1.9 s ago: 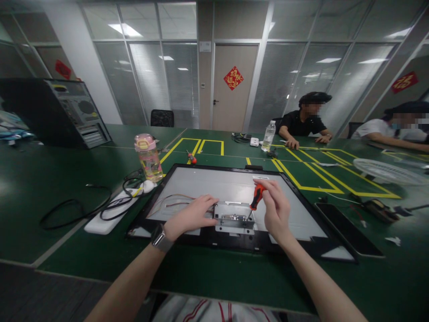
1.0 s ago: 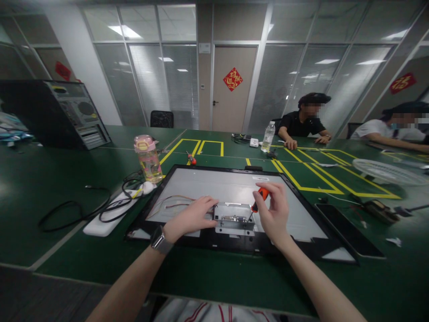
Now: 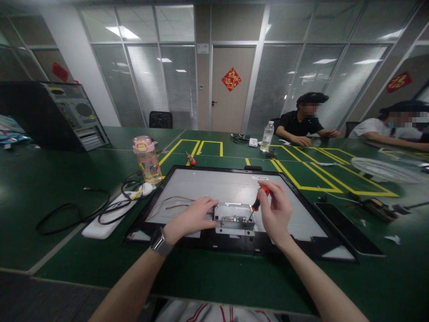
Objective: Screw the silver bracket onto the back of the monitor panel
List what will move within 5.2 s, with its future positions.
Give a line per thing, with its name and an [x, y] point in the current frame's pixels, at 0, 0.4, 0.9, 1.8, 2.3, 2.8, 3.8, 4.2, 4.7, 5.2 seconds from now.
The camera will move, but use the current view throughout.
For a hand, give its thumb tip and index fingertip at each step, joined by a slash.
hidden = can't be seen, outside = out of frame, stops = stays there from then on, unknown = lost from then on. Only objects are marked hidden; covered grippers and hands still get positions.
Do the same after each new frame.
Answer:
right hand: [262, 191]/[258, 185] [269, 191]/[259, 184] [265, 193]/[256, 186] [265, 185]/[258, 187] [266, 183]/[261, 185] [267, 184]/[262, 189] [267, 184]/[260, 190] [266, 182]/[257, 193] [264, 184]/[259, 195] [258, 189]/[254, 187]

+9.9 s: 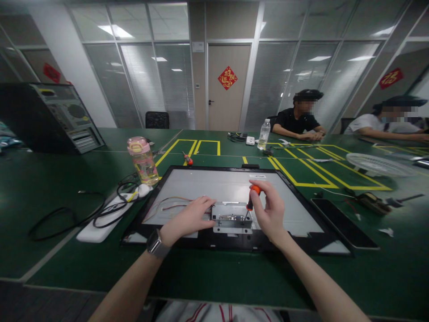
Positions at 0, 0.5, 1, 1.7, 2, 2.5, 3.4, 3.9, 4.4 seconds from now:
right hand: [254, 192]/[250, 185] [264, 190]/[253, 188] [258, 186]/[253, 186] [256, 187]/[250, 184] [256, 186]/[251, 184] [256, 187]/[250, 184] [257, 185]/[248, 183] [252, 190]/[248, 186] [258, 189]/[249, 184]

